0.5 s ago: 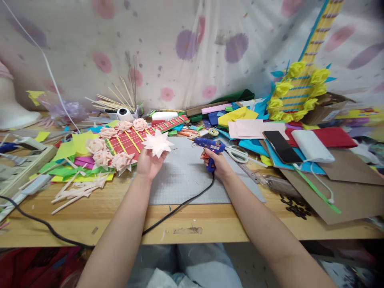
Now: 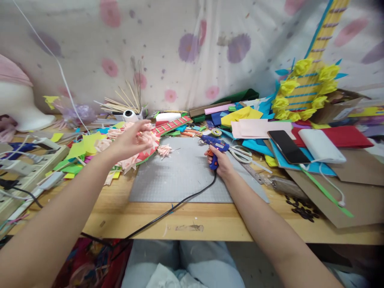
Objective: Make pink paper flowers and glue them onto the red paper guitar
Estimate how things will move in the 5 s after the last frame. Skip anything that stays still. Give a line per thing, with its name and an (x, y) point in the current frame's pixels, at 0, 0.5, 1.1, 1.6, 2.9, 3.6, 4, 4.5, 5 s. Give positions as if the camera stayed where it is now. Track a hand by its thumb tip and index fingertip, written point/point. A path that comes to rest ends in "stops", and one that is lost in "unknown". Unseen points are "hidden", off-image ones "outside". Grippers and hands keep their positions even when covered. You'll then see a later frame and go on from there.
pink paper flower: (146, 140) (149, 150) (149, 151) stops
left hand: (151, 145)/(151, 123) (151, 155)/(156, 135) (150, 157)/(154, 139) (136, 146)/(146, 134) (138, 148)/(151, 132) (140, 152)/(153, 137) (142, 150)/(153, 137) (145, 147)/(154, 137) (145, 147)/(152, 138)

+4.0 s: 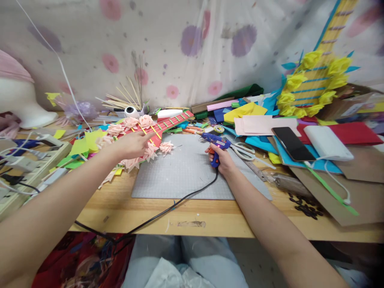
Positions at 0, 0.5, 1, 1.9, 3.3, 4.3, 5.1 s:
blue hot glue gun: (217, 143) (217, 143) (217, 143) (217, 144) (218, 144) (204, 150) (204, 150)
pink paper flower: (167, 148) (167, 148) (167, 148) (167, 148) (183, 148) (178, 149) (178, 149)
left hand: (144, 147)/(154, 133) (146, 144)/(155, 133) (146, 144)/(154, 135) (144, 143)/(154, 137) (177, 143)/(183, 142) (173, 141)/(179, 142) (174, 142)/(180, 142)
right hand: (211, 144)/(209, 148) (210, 144)/(209, 149) (210, 144)/(209, 149) (210, 144)/(208, 150) (209, 144)/(207, 151) (197, 155)/(199, 158) (196, 155)/(197, 157)

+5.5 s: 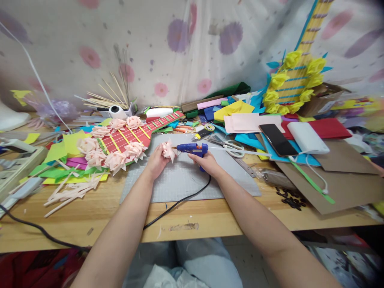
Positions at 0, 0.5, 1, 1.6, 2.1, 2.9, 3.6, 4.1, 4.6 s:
blue hot glue gun: (196, 149) (195, 149) (194, 150) (198, 148) (197, 148) (198, 148) (212, 140) stops
pink paper flower: (169, 150) (167, 149) (168, 149) (170, 150) (168, 149) (170, 151) (173, 143) (150, 129) (148, 136)
left hand: (163, 143)/(169, 142) (160, 141)/(167, 142) (163, 141)/(169, 142) (164, 142)/(171, 142) (162, 141)/(170, 141) (165, 143)/(172, 142) (169, 135)/(172, 134) (154, 134)/(155, 122) (150, 140)/(153, 130)
right hand: (188, 154)/(190, 157) (187, 155)/(189, 157) (187, 156)/(189, 158) (189, 153)/(193, 158) (189, 154)/(192, 158) (190, 152)/(193, 158) (207, 138)/(205, 146) stops

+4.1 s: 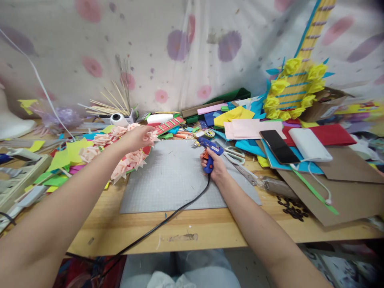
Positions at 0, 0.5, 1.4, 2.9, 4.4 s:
pink paper flower: (151, 137) (148, 143) stops
left hand: (154, 143)/(155, 130) (150, 148)/(153, 137) (134, 144)/(146, 129) (140, 141)/(146, 128) (145, 146)/(143, 134)

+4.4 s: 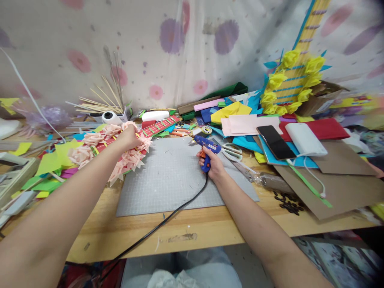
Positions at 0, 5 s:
blue hot glue gun: (208, 146) (212, 155)
pink paper flower: (132, 160) (127, 131)
pink paper flower: (143, 143) (94, 141)
red paper guitar: (120, 146) (123, 159)
right hand: (203, 146)/(201, 152) (165, 147)/(165, 146)

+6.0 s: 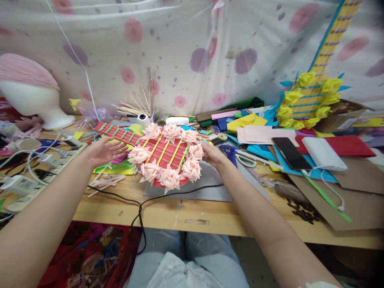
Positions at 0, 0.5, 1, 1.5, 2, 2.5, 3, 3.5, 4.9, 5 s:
pink paper flower: (172, 133) (174, 143) (164, 139) (164, 135) stops
pink paper flower: (153, 132) (155, 143) (149, 143) stops
red paper guitar: (161, 153) (164, 164) (162, 155) (164, 149) (163, 149) (164, 149) stops
left hand: (117, 140)/(121, 141) (127, 160)/(132, 147) (132, 165)/(129, 157) (141, 162)/(141, 150) (147, 166)/(155, 154) (147, 162)/(155, 147) (146, 165)/(159, 151) (146, 166)/(160, 153) (162, 164)/(176, 151) (163, 163)/(176, 150)
right hand: (195, 147)/(196, 149) (197, 157)/(197, 158) (205, 144)/(203, 146) (196, 157)/(191, 151) (195, 155)/(190, 148) (195, 156)/(187, 146) (194, 157)/(186, 149) (195, 158)/(188, 152) (201, 144)/(196, 133) (199, 143)/(195, 132)

